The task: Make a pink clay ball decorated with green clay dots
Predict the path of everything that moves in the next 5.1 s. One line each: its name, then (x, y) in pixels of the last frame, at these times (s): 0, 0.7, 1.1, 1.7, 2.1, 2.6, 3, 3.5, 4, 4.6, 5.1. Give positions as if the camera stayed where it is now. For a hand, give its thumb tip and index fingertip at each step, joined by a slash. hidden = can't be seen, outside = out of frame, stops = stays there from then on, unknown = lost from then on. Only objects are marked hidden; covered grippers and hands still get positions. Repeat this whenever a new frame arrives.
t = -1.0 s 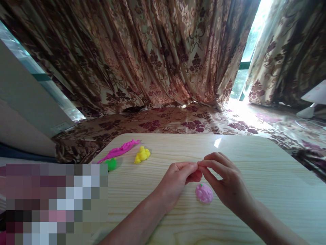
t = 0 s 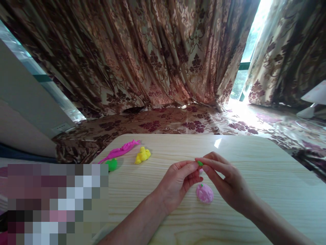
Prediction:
left hand: (200, 165)/(203, 167) (200, 164)/(203, 168) (199, 161)/(207, 171) (197, 160)/(208, 168) (201, 164)/(206, 172) (204, 163)/(210, 169) (193, 148)/(216, 149) (176, 144)/(203, 145) (171, 145)/(195, 142) (170, 144)/(192, 140) (159, 142)/(182, 136)
right hand: (206, 169)/(196, 165) (205, 171)/(198, 164) (207, 168)/(202, 168) (208, 165)/(202, 166) (205, 168)/(201, 168) (209, 163)/(198, 157) (205, 165)/(196, 150) (191, 177)/(182, 155) (180, 184)/(174, 158) (172, 178)/(172, 151) (166, 180)/(163, 153)

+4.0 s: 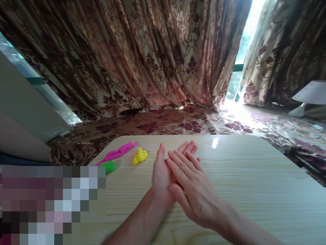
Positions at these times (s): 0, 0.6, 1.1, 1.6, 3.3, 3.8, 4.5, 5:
left hand: (166, 146)/(190, 142) (166, 144)/(187, 141) (155, 143)/(177, 136) (157, 146)/(173, 136) (157, 143)/(171, 132) (156, 147)/(169, 133) (169, 146)/(193, 155) (191, 161)/(196, 161)
right hand: (175, 182)/(169, 158) (168, 177)/(168, 151) (162, 179)/(159, 153) (150, 170)/(152, 145) (155, 157)/(150, 133) (150, 161)/(151, 145) (164, 152)/(163, 135) (197, 158)/(186, 151)

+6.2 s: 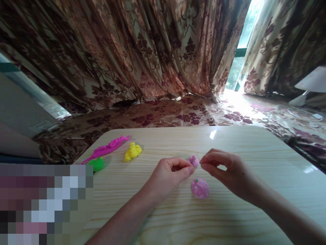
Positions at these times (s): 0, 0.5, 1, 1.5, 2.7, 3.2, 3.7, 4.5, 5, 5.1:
left hand: (195, 170)/(196, 173) (190, 162)/(194, 165) (197, 166)/(200, 172) (197, 166)/(200, 171) (195, 165)/(197, 172) (194, 165)/(199, 175) (194, 164)/(196, 173) (189, 158)/(199, 161) (175, 148)/(195, 149) (174, 147)/(195, 148)
right hand: (205, 166)/(202, 168) (201, 168)/(199, 170) (200, 170)/(196, 172) (202, 167)/(192, 165) (204, 167)/(194, 168) (202, 171)/(195, 169) (200, 169)/(192, 170) (205, 163)/(196, 162) (203, 170)/(188, 152) (202, 170)/(186, 153)

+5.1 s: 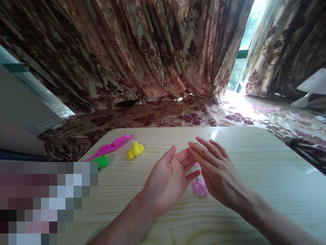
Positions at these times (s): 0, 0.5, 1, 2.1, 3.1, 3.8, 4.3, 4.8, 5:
small green clay piece: hidden hidden hidden hidden hidden hidden (182, 165) (192, 164) (192, 164)
tiny green clay dot: hidden hidden hidden (197, 157) (200, 179) (203, 180) stops
left hand: (177, 146)/(197, 146) (171, 142)/(193, 141) (173, 144)/(195, 143) (174, 144)/(199, 147) (198, 183)/(198, 182) (199, 185)/(198, 184) (180, 167)/(185, 166) (190, 165)/(193, 169) (192, 165)/(194, 174)
right hand: (203, 168)/(188, 151) (206, 166)/(189, 150) (200, 173)/(186, 153) (205, 160)/(197, 152) (208, 178)/(202, 180) (211, 179)/(204, 181) (215, 164)/(210, 162) (198, 168)/(188, 162) (198, 167)/(190, 166)

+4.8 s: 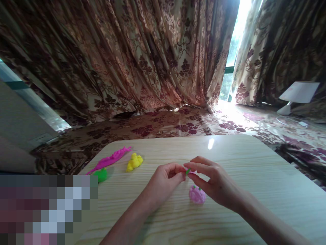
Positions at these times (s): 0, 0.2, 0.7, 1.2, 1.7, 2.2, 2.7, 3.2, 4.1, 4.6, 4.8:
small green clay piece: (187, 172) (186, 173) (180, 172) (174, 171) (167, 171) stops
left hand: (186, 173)/(189, 177) (187, 173)/(189, 181) (188, 174)/(189, 184) (175, 175)/(177, 175) (188, 170)/(194, 170) (188, 169)/(194, 172) (192, 173)/(195, 172) (191, 171)/(192, 181) (191, 176)/(193, 178) (191, 175)/(193, 174) (191, 175)/(193, 173)
right hand: (192, 175)/(183, 171) (192, 175)/(185, 174) (192, 178)/(188, 183) (200, 164)/(197, 163) (194, 172)/(190, 173) (194, 175)/(189, 172) (194, 172)/(188, 171) (193, 174)/(189, 177) (194, 179)/(188, 178) (196, 178)/(190, 178) (195, 180)/(190, 175)

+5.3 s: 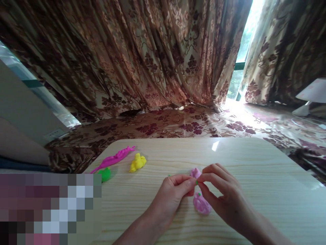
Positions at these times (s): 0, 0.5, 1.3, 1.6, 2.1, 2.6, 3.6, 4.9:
left hand: (196, 181)/(198, 188) (195, 181)/(200, 184) (190, 175)/(194, 176) (179, 165)/(195, 171) (174, 161)/(192, 163) (170, 159)/(192, 158) (172, 159)/(195, 161) (198, 199)/(201, 199)
right hand: (203, 185)/(198, 185) (201, 189)/(193, 182) (199, 188)/(187, 172) (200, 188)/(187, 170) (199, 190)/(185, 170) (196, 197)/(178, 179) (200, 189)/(185, 168) (207, 198)/(206, 204)

